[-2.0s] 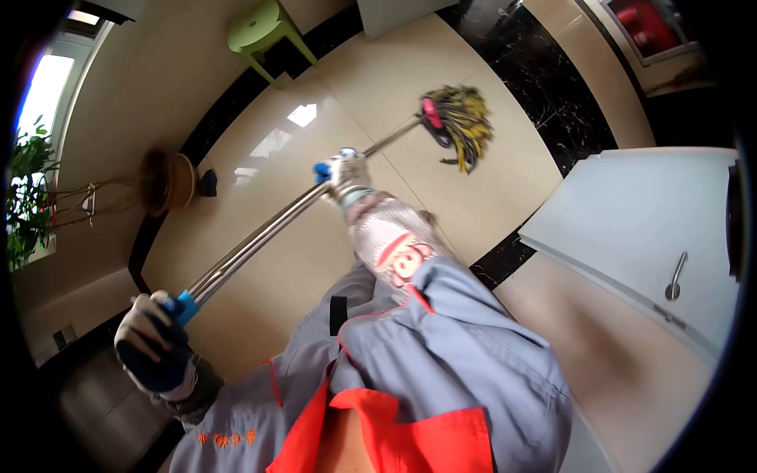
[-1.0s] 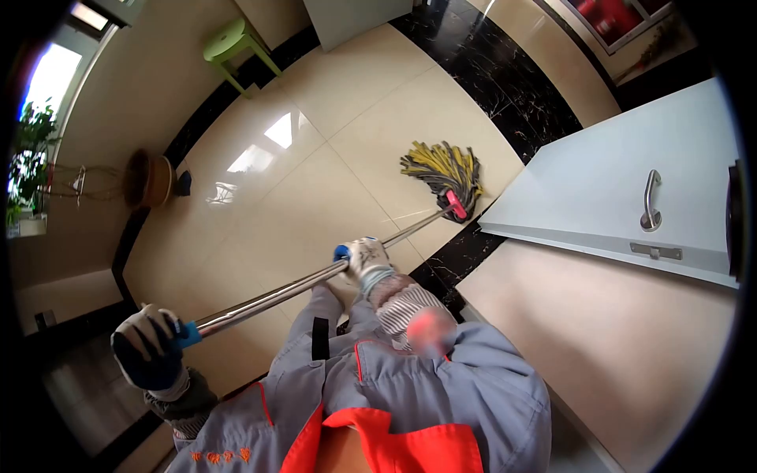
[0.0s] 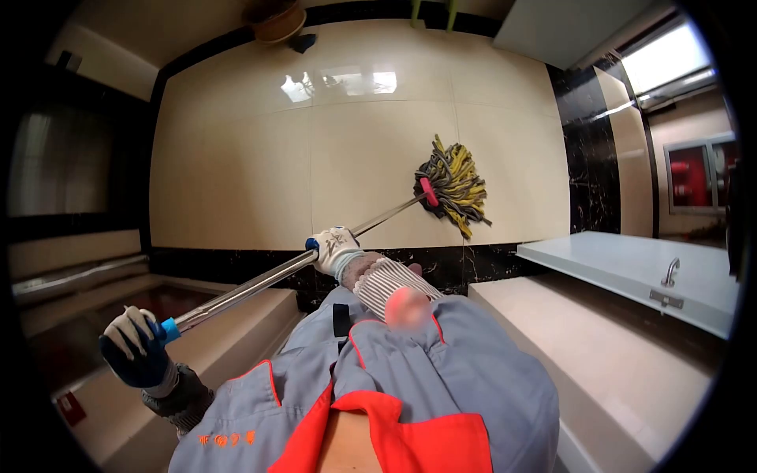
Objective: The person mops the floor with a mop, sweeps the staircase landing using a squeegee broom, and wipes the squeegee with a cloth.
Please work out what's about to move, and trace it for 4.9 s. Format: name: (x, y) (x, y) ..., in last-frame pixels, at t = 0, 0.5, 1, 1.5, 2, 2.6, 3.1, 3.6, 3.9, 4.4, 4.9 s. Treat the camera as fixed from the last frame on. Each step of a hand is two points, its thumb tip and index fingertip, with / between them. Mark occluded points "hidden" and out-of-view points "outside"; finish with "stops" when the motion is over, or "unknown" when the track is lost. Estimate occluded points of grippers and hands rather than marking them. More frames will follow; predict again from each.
yellow and grey string mop with steel handle: (431, 192) (470, 198) (352, 164) (244, 98) (304, 29) (316, 38) (305, 54) (290, 69) (297, 41) (281, 62) (309, 37)
left hand: (101, 337)/(132, 362) (248, 284)/(276, 302) (145, 291)/(167, 310) (99, 329)/(113, 345) (123, 210)/(141, 219) (131, 235)/(146, 239) (126, 277)/(141, 289) (131, 313)/(145, 323) (148, 240)/(161, 253) (135, 315)/(146, 319) (128, 243)/(143, 254)
right hand: (314, 255)/(315, 252) (416, 236)/(415, 224) (346, 219)/(342, 211) (219, 214)/(220, 214) (276, 132)/(278, 133) (283, 140)/(286, 141) (272, 170)/(274, 170) (263, 187)/(265, 190) (276, 151)/(276, 152) (251, 186)/(254, 188) (273, 153)/(270, 151)

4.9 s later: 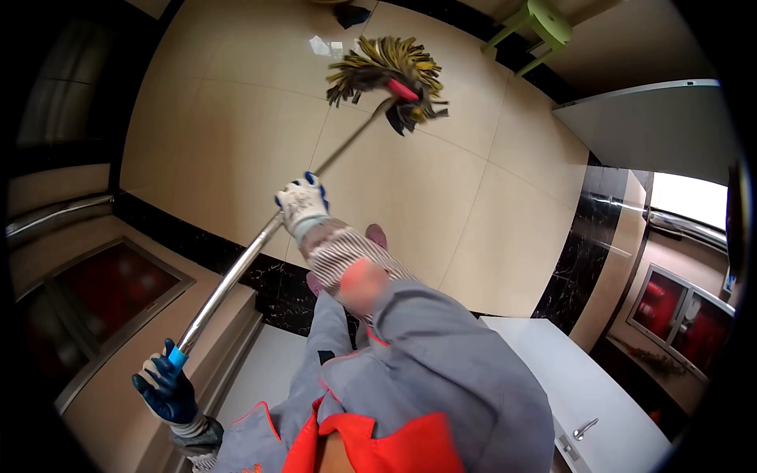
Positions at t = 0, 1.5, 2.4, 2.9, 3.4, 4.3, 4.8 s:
yellow and grey string mop with steel handle: (401, 91) (195, 182) (285, 366) (289, 367) (314, 383) (296, 381) (261, 374)
grey door with steel lever handle: (260, 372) (260, 372) (260, 372) (260, 372) (260, 372) outside outside
left hand: (138, 373)/(162, 388) (165, 439)/(188, 445) (181, 469)/(204, 472) (192, 458)/(214, 462) (206, 436)/(216, 435) (214, 457)/(222, 456) (203, 469)/(211, 465)
right hand: (294, 211)/(289, 203) (230, 265)/(230, 261) (305, 339)/(302, 335) (318, 332)/(311, 327) (339, 313)/(335, 305) (337, 326)/(330, 317) (300, 333)/(295, 327)

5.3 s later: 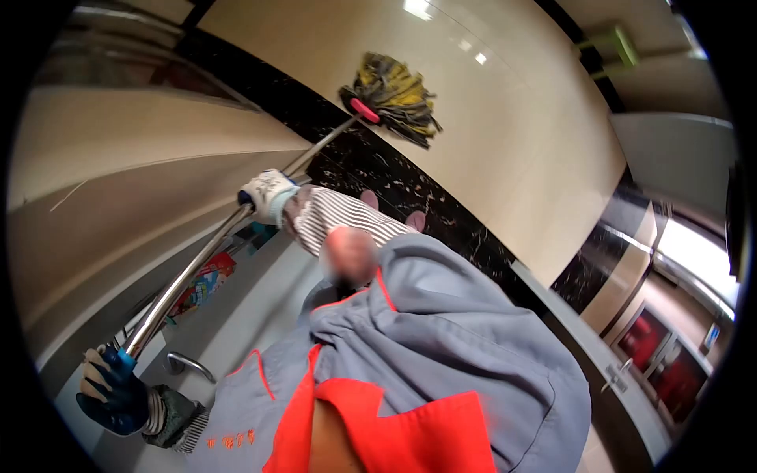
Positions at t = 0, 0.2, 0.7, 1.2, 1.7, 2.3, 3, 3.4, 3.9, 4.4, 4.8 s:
yellow and grey string mop with steel handle: (365, 111) (405, 123) (538, 203) (593, 243) (572, 251) (496, 221) (351, 155) (426, 194) (470, 279) (338, 243) (312, 243)
grey door with steel lever handle: (242, 325) (445, 444) stops
left hand: (87, 394)/(99, 389) (72, 361)/(82, 358) (133, 260)/(163, 302) (501, 193)/(487, 222) (471, 288)/(404, 306) (192, 346)/(209, 357) unknown
right hand: (254, 210)/(251, 205) (270, 210)/(267, 204) (390, 202)/(391, 192) (501, 208)/(501, 198) (453, 224)/(452, 220) (391, 227)/(389, 218) (240, 241)/(237, 235) (266, 250)/(266, 241) (371, 261)/(371, 252) (233, 279)/(231, 267) (219, 292)/(217, 283)

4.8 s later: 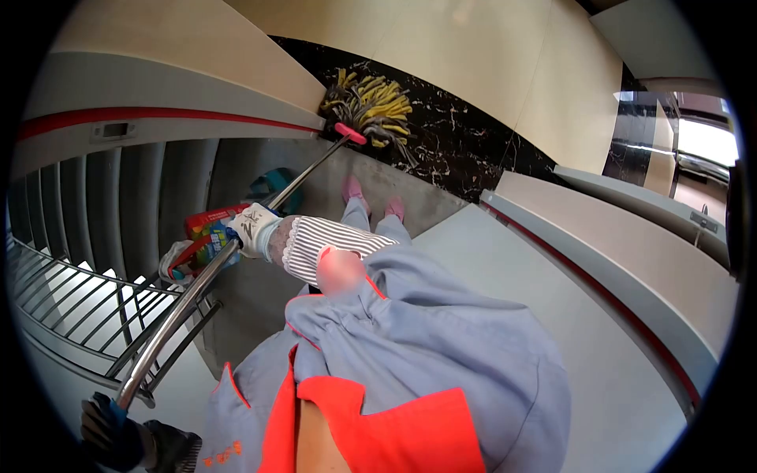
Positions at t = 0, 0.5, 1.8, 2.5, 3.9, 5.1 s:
yellow and grey string mop with steel handle: (351, 132) (474, 152) (481, 177) (407, 153) (231, 167) (291, 122)
grey squeegee broom: (242, 207) (242, 207) (215, 227) (276, 298) (288, 330) (270, 329)
teal long-handled dustpan: (277, 189) (277, 189) (283, 205) (282, 257) (278, 289) (271, 285)
colourful tote bag with red trim: (213, 236) (213, 236) (235, 237) (270, 343) (282, 370) (260, 368)
white cloth: (175, 260) (175, 260) (190, 256) (232, 340) (245, 376) (215, 362)
right hand: (242, 246)/(240, 236) (367, 218)/(364, 211) (474, 172)/(473, 171) (346, 154)/(356, 166) (32, 277)/(48, 270) (321, 17)/(336, 32)

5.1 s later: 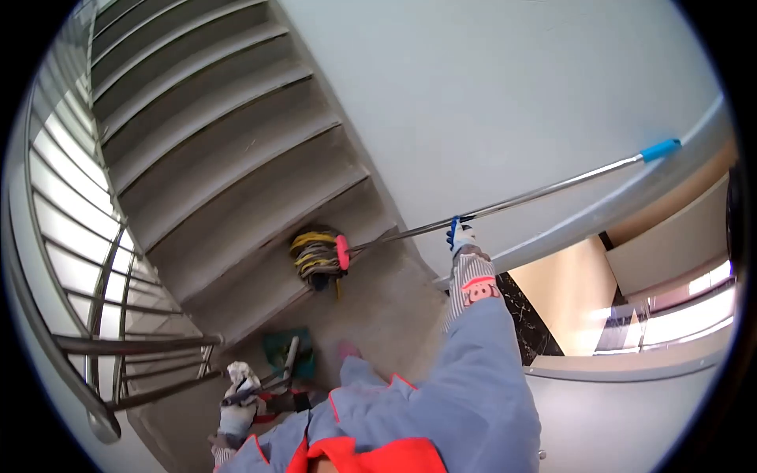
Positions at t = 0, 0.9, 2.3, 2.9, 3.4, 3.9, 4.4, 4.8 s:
grey squeegee broom: (263, 385) (256, 423) (259, 150) (240, 167) (249, 267) (280, 225) (295, 307) (394, 319)
teal long-handled dustpan: (290, 354) (252, 412) (195, 304) (179, 301) (182, 319) (187, 318) (204, 320) (275, 270)
colourful tote bag with red trim: (279, 404) (240, 435) (198, 381) (187, 364) (193, 370) (198, 369) (199, 367) (237, 341)
white cloth: (241, 377) (246, 423) (171, 365) (165, 342) (169, 345) (172, 344) (173, 341) (201, 319)
left hand: (252, 401)/(249, 384) (267, 445)/(260, 431) (180, 396)/(168, 380) (177, 368)/(165, 351) (181, 368)/(165, 346) (187, 367)/(169, 346) (181, 364)/(167, 345) (193, 353)/(187, 327)
right hand: (446, 216)/(446, 229) (239, 435)/(249, 446) (277, 173)/(280, 175) (249, 191)/(252, 193) (311, 300)/(312, 290) (332, 259)/(330, 233) (360, 337)/(356, 316) (414, 369)/(416, 361)

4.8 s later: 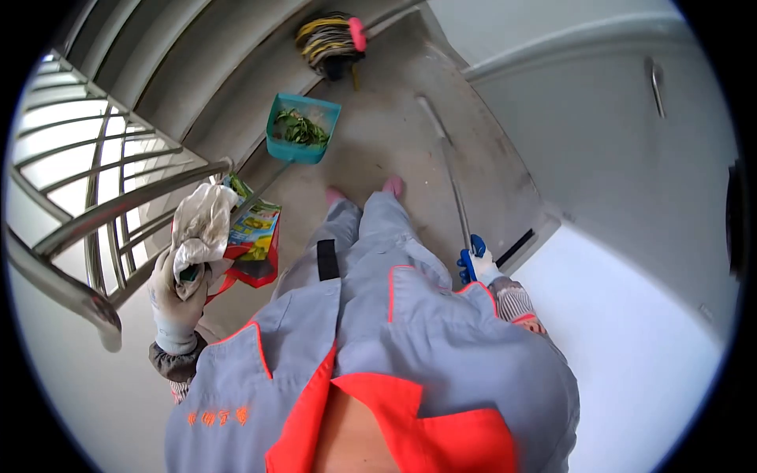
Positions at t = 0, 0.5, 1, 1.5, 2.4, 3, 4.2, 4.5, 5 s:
grey squeegee broom: (454, 183) (485, 227) (452, 202) (499, 185) (419, 127) (381, 69) (422, 143) (455, 140) (349, 190)
teal long-handled dustpan: (302, 129) (400, 138) (420, 151) (419, 146) (365, 89) (337, 62) (323, 114) (327, 125) (319, 145)
colourful tote bag with red trim: (252, 242) (326, 190) (354, 190) (352, 189) (300, 129) (280, 89) (257, 153) (273, 179) (289, 193)
white cloth: (202, 225) (308, 165) (341, 159) (341, 152) (309, 124) (300, 107) (264, 170) (281, 159) (299, 158)
left hand: (200, 274)/(185, 246) (283, 200)/(294, 171) (317, 190)/(328, 156) (317, 186)/(326, 151) (297, 163)/(296, 132) (282, 143)/(289, 116) (245, 199)/(253, 181) (268, 186)/(274, 169) (289, 178)/(288, 159)
right hand: (464, 253)/(467, 241) (464, 234)/(464, 236) (437, 246)/(442, 239) (473, 207)/(473, 209) (429, 187)/(439, 173) (393, 116)/(403, 102) (471, 199)/(467, 179) (457, 184)/(455, 190) (353, 245)/(366, 234)

